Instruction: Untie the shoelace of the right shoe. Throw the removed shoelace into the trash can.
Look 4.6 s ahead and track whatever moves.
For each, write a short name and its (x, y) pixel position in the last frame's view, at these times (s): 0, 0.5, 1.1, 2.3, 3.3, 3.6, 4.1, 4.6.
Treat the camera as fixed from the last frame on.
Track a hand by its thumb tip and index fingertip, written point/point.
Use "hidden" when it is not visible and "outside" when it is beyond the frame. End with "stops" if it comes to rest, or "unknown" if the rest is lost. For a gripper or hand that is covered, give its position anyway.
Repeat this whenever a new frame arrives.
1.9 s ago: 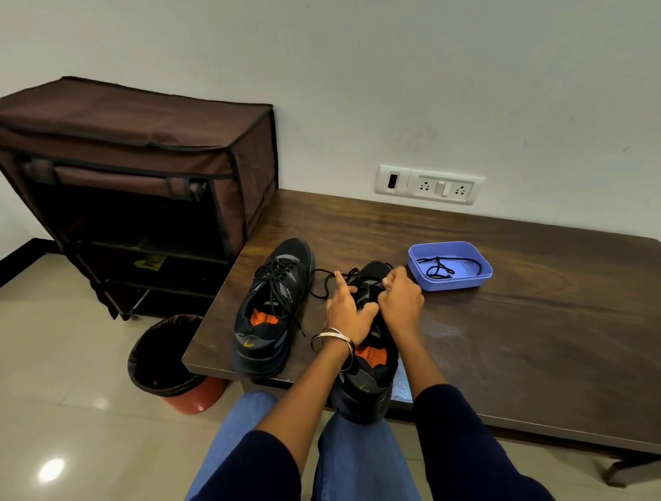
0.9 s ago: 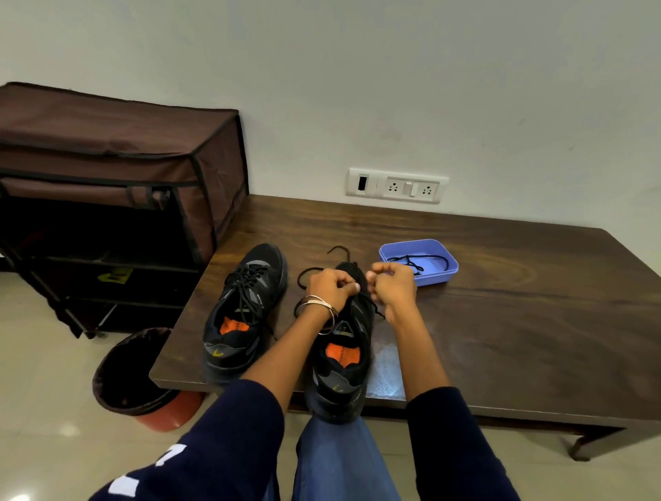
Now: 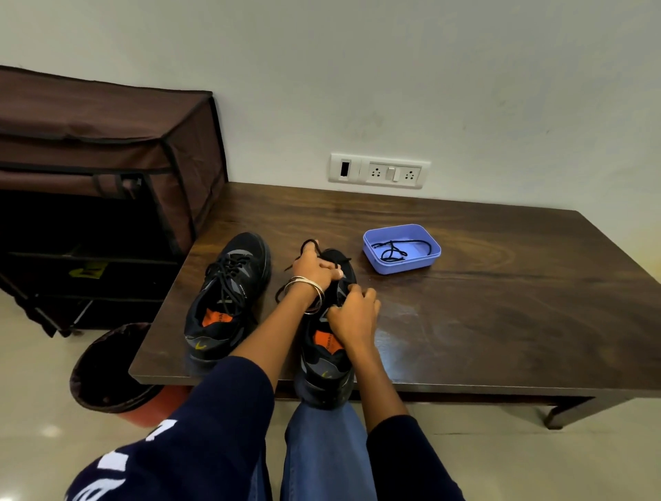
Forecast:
black shoelace: (308, 248) (306, 250) (304, 273) (307, 269) (322, 126) (268, 169) (252, 219) (162, 257)
left hand: (339, 273)/(318, 248) (302, 254)/(300, 245) (334, 279)/(340, 269) (303, 272)/(307, 272) (303, 109)/(304, 121) (240, 131)/(251, 143) (238, 257)/(240, 264) (173, 279)/(180, 289)
right hand: (337, 307)/(349, 293) (343, 306)/(348, 302) (344, 305)/(348, 301) (346, 304)/(350, 299) (278, 205)/(307, 178) (264, 222)/(258, 238) (250, 166)/(236, 184) (186, 192)/(173, 202)

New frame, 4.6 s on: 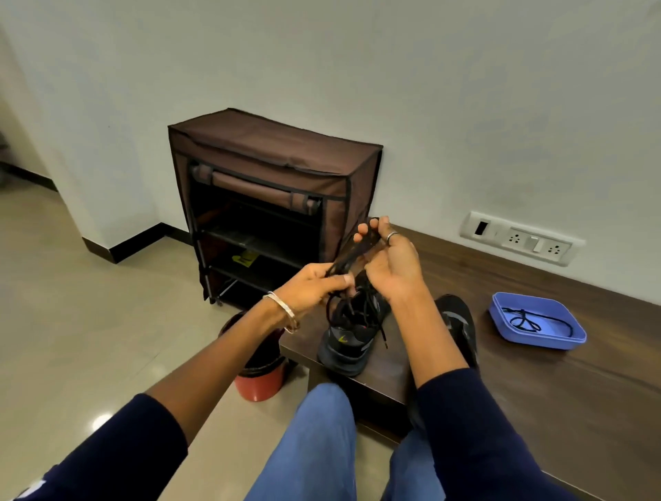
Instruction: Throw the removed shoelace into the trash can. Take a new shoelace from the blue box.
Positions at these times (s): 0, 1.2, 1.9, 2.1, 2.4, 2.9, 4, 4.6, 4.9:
black shoelace: (529, 320) (529, 320) (529, 320) (529, 320) (524, 314) (547, 269) (535, 392) (528, 395) (532, 391)
left hand: (351, 279)/(354, 288) (236, 314)/(244, 315) (414, 264)/(426, 266) (460, 275)/(471, 278) (484, 285)/(491, 290) (524, 290)/(509, 246) (471, 296)/(483, 295) (480, 297)/(479, 293) (464, 296)/(471, 294)
right hand: (378, 218)/(370, 224) (268, 303)/(262, 303) (474, 278)/(465, 273) (528, 308)/(522, 306) (514, 325)/(514, 313) (537, 262)/(541, 258) (559, 356)/(574, 341) (492, 316)/(491, 299) (528, 309)/(521, 312)

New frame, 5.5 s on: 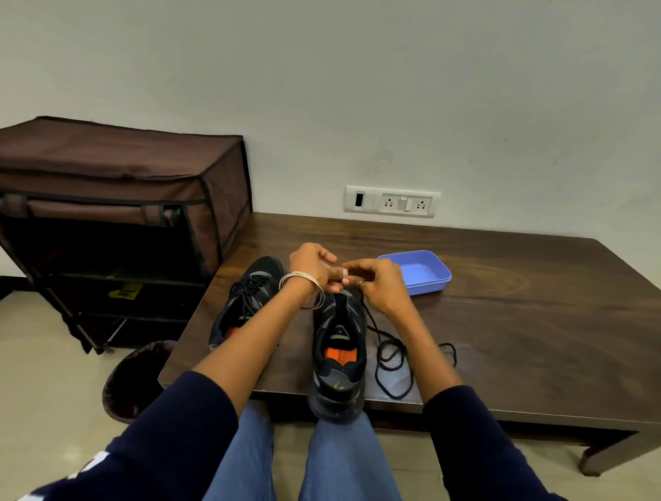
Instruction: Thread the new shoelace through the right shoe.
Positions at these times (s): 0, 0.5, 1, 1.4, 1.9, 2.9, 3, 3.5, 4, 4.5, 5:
black shoelace: (388, 349) (395, 350) (403, 345) (400, 344) (398, 344) (383, 333) (383, 332) (373, 324) (377, 322) (390, 314) (392, 312)
left hand: (344, 273)/(333, 267) (341, 312)/(328, 295) (333, 309)/(328, 293) (332, 309)/(331, 296) (330, 310)/(330, 296) (288, 233)/(284, 225) (291, 219)/(286, 215) (326, 277)/(329, 265) (330, 269)/(328, 275) (358, 264)/(360, 252) (309, 260)/(300, 242)
right hand: (347, 282)/(343, 268) (351, 299)/(348, 306) (343, 300)/(339, 302) (337, 303)/(339, 298) (339, 300)/(333, 301) (339, 304)/(337, 300) (339, 303)/(337, 299) (348, 287)/(353, 296) (352, 285)/(351, 287) (354, 259)/(351, 262) (378, 273)/(377, 274)

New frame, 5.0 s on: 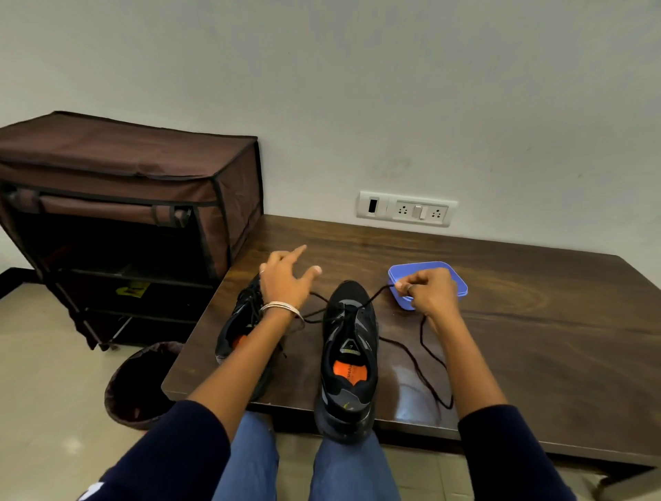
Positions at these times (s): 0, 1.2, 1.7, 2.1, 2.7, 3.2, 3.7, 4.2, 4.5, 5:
black shoelace: (413, 336) (346, 287) (361, 296) (335, 280) (330, 313) (299, 312) (301, 315) (298, 318) stops
left hand: (323, 271)/(314, 251) (295, 270)/(301, 278) (352, 288)/(354, 285) (319, 283)/(315, 267) (355, 290)/(355, 291) (344, 310)/(344, 316) (346, 312)/(345, 321) (351, 310)/(346, 322) (349, 310)/(349, 322) (349, 311)/(351, 319)
right hand: (394, 287)/(393, 288) (384, 299)/(382, 300) (359, 285)/(361, 289) (379, 290)/(379, 293) (363, 287)/(363, 289) (350, 327)/(362, 326) (356, 323)/(356, 321) (350, 329)/(353, 319) (349, 330)/(348, 327) (357, 328)/(359, 318)

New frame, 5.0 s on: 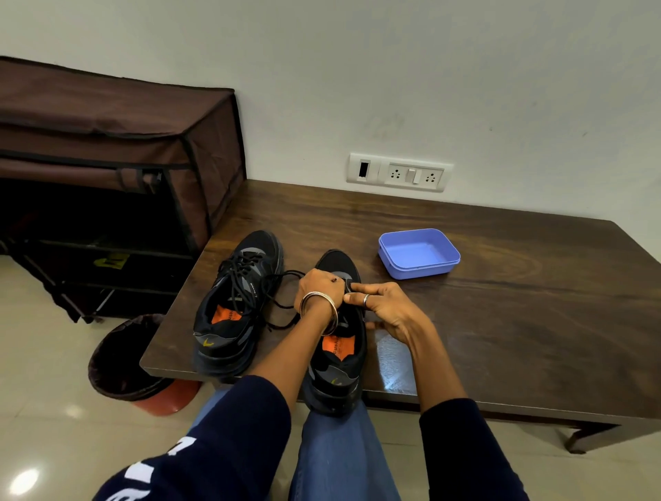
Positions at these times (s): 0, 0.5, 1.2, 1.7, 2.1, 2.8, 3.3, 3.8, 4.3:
black shoelace: (283, 291) (285, 291) (360, 264) (356, 260) (345, 246) (353, 200) (337, 198) (339, 249) (339, 230)
left hand: (336, 281)/(338, 289) (336, 278)/(336, 289) (321, 256)/(333, 254) (353, 242)/(362, 250) (345, 216)/(359, 225) (358, 92)/(378, 93) (314, 85)/(326, 75) (336, 261)/(302, 241) (351, 291)/(314, 263)
right hand: (344, 299)/(347, 288) (358, 286)/(357, 283) (387, 229)/(381, 232) (361, 236)/(357, 236) (365, 269)/(370, 258) (317, 280)/(341, 271) (340, 249)/(326, 249) (356, 260)/(343, 263) (351, 207)/(340, 210)

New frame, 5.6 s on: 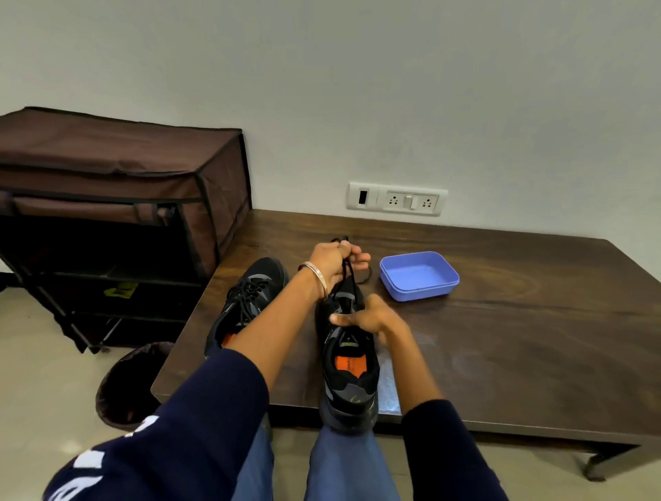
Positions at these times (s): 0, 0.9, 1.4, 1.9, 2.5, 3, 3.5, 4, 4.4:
black shoelace: (349, 269) (350, 262) (362, 278) (346, 289) (366, 289) (347, 299) (326, 291) stops
left hand: (347, 246)/(358, 255) (323, 253)/(294, 243) (364, 263)/(368, 239) (315, 257)/(316, 263) (316, 277)/(322, 282) (342, 291)/(334, 281) (349, 329)/(331, 301) (337, 318)/(331, 302) (335, 319)/(331, 302)
right hand: (328, 318)/(349, 313) (360, 252)/(358, 259) (373, 255)/(363, 263) (433, 287)/(435, 284) (414, 282)/(410, 289) (349, 299)/(347, 290) (354, 303)/(348, 305) (345, 305)/(339, 310) (344, 304)/(339, 307)

